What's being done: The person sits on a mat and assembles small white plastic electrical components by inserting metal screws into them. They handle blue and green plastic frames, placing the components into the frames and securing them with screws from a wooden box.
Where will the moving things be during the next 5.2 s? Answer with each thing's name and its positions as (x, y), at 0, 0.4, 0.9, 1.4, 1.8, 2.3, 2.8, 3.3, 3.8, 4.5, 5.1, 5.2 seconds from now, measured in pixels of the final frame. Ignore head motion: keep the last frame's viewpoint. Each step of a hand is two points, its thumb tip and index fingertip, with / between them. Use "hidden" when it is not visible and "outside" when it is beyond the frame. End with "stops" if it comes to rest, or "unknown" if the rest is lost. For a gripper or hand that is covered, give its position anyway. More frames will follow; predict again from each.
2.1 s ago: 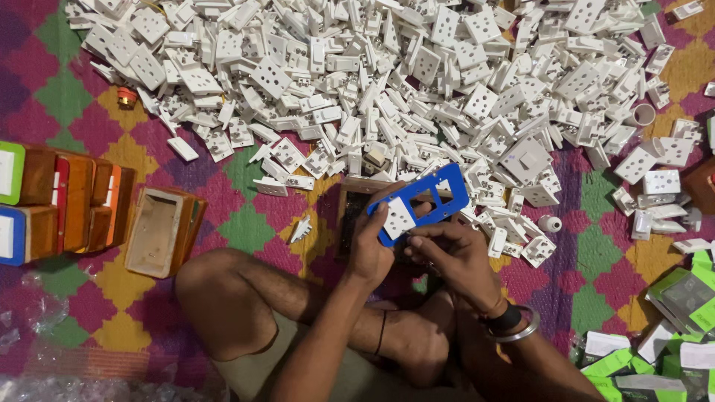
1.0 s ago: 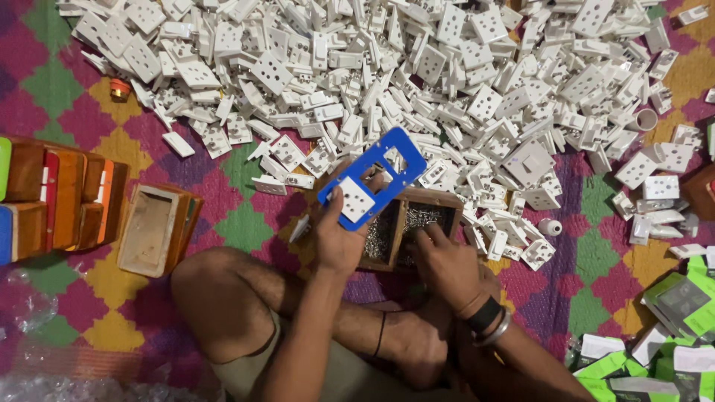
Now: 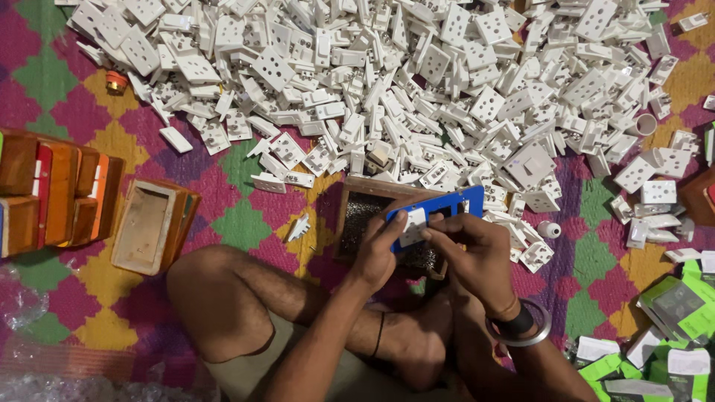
blue plastic switch frame: (436, 216) (441, 214) (439, 213) (429, 206) (358, 158) (341, 145) (363, 138) (365, 145) (365, 103) (335, 154) (367, 126) (368, 126)
white five-pin socket: (412, 226) (416, 231) (414, 229) (404, 217) (336, 178) (329, 172) (348, 165) (348, 171) (355, 137) (328, 182) (357, 155) (358, 155)
two-compartment wooden screw box: (394, 227) (394, 227) (394, 227) (394, 227) (394, 227) (409, 220) (421, 225) (422, 227) (427, 191) (403, 236) (425, 213) (425, 213)
left hand: (402, 212)/(427, 198) (410, 217)/(430, 204) (401, 217)/(427, 200) (409, 263)/(413, 218) (332, 194)/(330, 170) (324, 184)/(322, 165) (342, 177)/(344, 160) (342, 185)/(343, 167) (348, 149)/(338, 131) (327, 193)/(325, 181) (352, 164)/(351, 153) (351, 163)/(350, 150)
right hand: (428, 232)/(432, 227) (428, 233)/(427, 221) (436, 224)/(463, 217) (474, 198)/(465, 181) (449, 223)/(470, 210) (456, 202)/(474, 178) (465, 213)/(484, 192) (465, 216)/(482, 190) (468, 175)/(483, 175) (442, 226)/(457, 218) (465, 198)/(481, 185) (466, 197)/(482, 185)

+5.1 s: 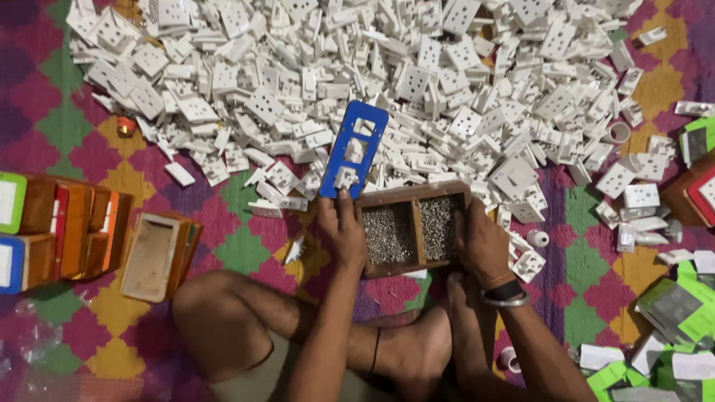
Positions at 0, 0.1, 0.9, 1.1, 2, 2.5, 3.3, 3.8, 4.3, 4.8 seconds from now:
blue plastic switch frame: (354, 151) (355, 151) (379, 184) (379, 187) (379, 186) (397, 194) (392, 195) (388, 191) (387, 192) (415, 207)
white five-pin socket: (346, 178) (347, 178) (361, 206) (363, 208) (364, 208) (381, 217) (381, 219) (376, 215) (374, 215) (393, 232)
left hand: (343, 186)/(341, 176) (341, 186)/(340, 173) (353, 217)/(352, 201) (354, 218)/(355, 204) (357, 220)/(357, 203) (374, 229)/(372, 214) (376, 229)/(376, 220) (367, 224)/(365, 211) (368, 226)/(363, 203) (387, 238)/(387, 215)
right hand: (454, 212)/(468, 199) (454, 211)/(469, 199) (396, 253)/(394, 246) (402, 258)/(400, 252) (397, 259)/(394, 253) (404, 231)/(400, 226) (389, 237)/(393, 226) (388, 258)/(395, 227) (393, 257)/(389, 253) (407, 231)/(404, 221)

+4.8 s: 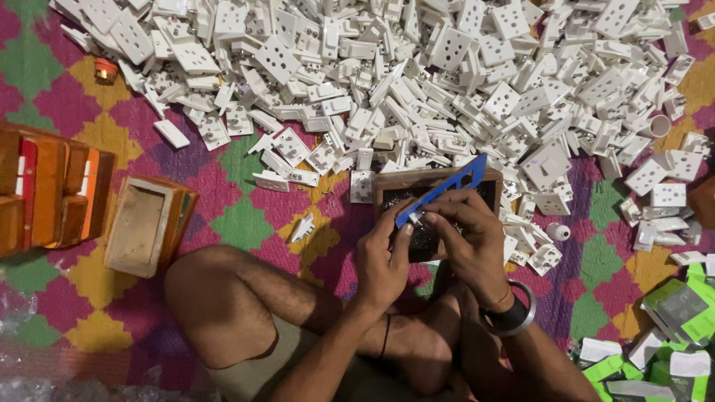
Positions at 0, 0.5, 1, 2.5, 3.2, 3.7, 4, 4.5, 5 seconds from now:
blue plastic switch frame: (441, 192) (443, 193) (448, 197) (396, 205) (425, 220) (424, 220) (392, 197) (417, 212) (428, 219)
white five-pin socket: (414, 218) (418, 220) (427, 221) (380, 225) (396, 234) (407, 241) (375, 222) (402, 236) (415, 241)
white five-pin socket: hidden hidden hidden (509, 151) (431, 227) (426, 219) (389, 198) (416, 215) (426, 220)
left hand: (408, 224)/(410, 198) (408, 227)/(411, 199) (411, 236)/(414, 205) (400, 233)/(375, 172) (402, 253)/(412, 192) (411, 251)/(405, 187) (396, 226)/(366, 171) (411, 243)/(396, 184) (415, 249)/(411, 194)
right hand: (430, 217)/(427, 206) (429, 215)/(435, 210) (442, 207)/(448, 204) (524, 155)/(529, 148) (446, 230)/(435, 206) (433, 234)/(436, 217) (457, 230)/(461, 212) (465, 224)/(470, 223) (438, 243)/(438, 245)

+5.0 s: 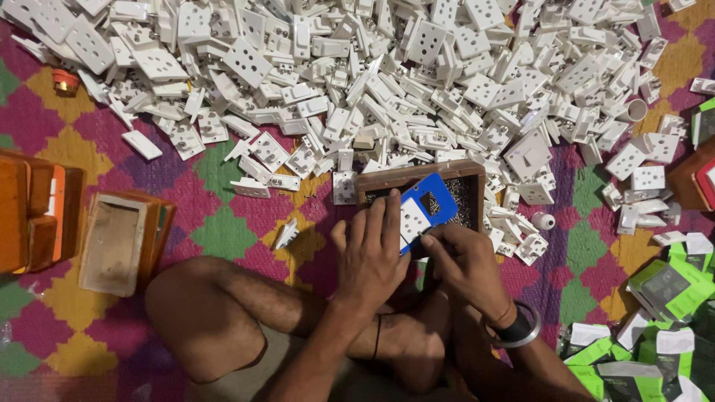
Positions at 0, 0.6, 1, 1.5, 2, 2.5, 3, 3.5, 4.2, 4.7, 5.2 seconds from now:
blue plastic switch frame: (413, 218) (419, 215) (397, 205) (423, 221) (429, 221) (431, 234) (370, 196) (366, 192) (390, 202) (375, 195) (369, 192)
white five-pin socket: (401, 240) (399, 240) (381, 231) (391, 237) (400, 243) (409, 250) (361, 228) (359, 224) (381, 233) (368, 225) (363, 223)
white five-pin socket: (411, 219) (413, 217) (393, 206) (420, 228) (430, 230) (429, 234) (372, 196) (368, 190) (391, 202) (376, 192) (370, 189)
left hand: (402, 248)/(394, 194) (411, 244)/(388, 189) (396, 233)/(367, 182) (397, 248)/(405, 200) (407, 240)/(418, 207) (434, 268)/(437, 234) (348, 224)/(351, 189) (331, 212)/(362, 194) (354, 217)/(391, 204) (339, 208)/(372, 193) (327, 204)/(360, 187)
right hand: (425, 241)/(425, 243) (436, 227)/(444, 228) (444, 220)/(439, 207) (440, 233)/(434, 224) (430, 226)/(453, 209) (470, 212)/(467, 192) (418, 234)/(416, 224) (396, 246)/(388, 237) (415, 209)/(408, 207) (409, 227)/(399, 217) (417, 227)/(410, 231)

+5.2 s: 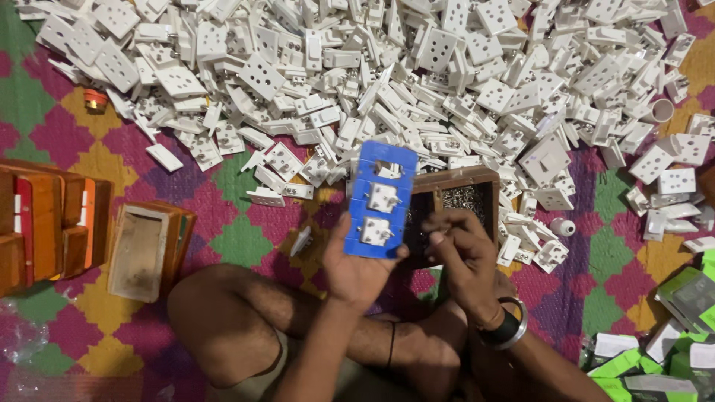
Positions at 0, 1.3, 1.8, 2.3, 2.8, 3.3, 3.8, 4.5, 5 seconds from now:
blue plastic switch frame: (381, 200) (425, 211) (431, 213) (429, 214) (430, 212) (436, 222) (440, 227) (377, 225) (376, 218)
white five-pin socket: (375, 231) (409, 242) hidden hidden hidden hidden hidden (364, 243) (367, 237)
white five-pin socket: (382, 198) (424, 220) (428, 227) (425, 228) (430, 219) (436, 232) (438, 234) (375, 228) (377, 222)
left hand: (340, 213)/(372, 196) (405, 240)/(411, 215) (409, 246)/(415, 222) (408, 247)/(414, 224) (411, 248)/(418, 225) (414, 253)/(421, 229) (424, 258)/(427, 231) (389, 242)/(359, 187) (392, 233)/(361, 183)
right hand: (430, 235)/(423, 239) (439, 233)/(438, 220) (436, 230)/(437, 221) (437, 232)/(433, 225) (429, 233)/(438, 224) (442, 229)/(453, 220) (451, 227)/(461, 221) (481, 198)/(474, 210) (491, 130)/(492, 120)

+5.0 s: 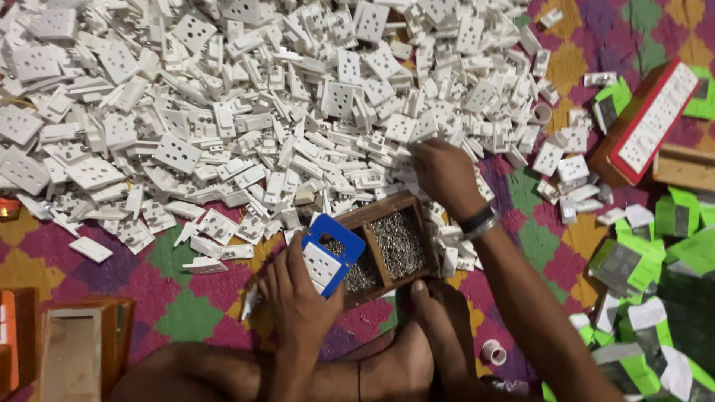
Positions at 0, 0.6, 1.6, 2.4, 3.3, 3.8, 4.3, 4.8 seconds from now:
blue plastic switch frame: (318, 261) (326, 263) (356, 273) (350, 266) (338, 259) (338, 260) (347, 264) (360, 270)
white five-pin socket: (320, 265) (326, 265) (358, 274) (350, 268) (336, 263) (336, 263) (345, 268) (361, 273)
white rocker switch: hidden (411, 164) (372, 256) (363, 251) (349, 242) (348, 245) (357, 249) (373, 258)
left hand: (338, 272)/(295, 232) (342, 274)/(300, 235) (362, 289)/(338, 241) (354, 281)/(324, 239) (348, 275)/(306, 236) (347, 279)/(306, 236) (354, 283)/(317, 239) (361, 287)/(338, 245)
right hand: (408, 156)/(406, 148) (416, 176)/(420, 158) (389, 270)/(389, 252) (406, 251)/(408, 244) (400, 245)/(401, 234) (395, 253)/(383, 235) (413, 253)/(418, 252) (405, 260)/(406, 251)

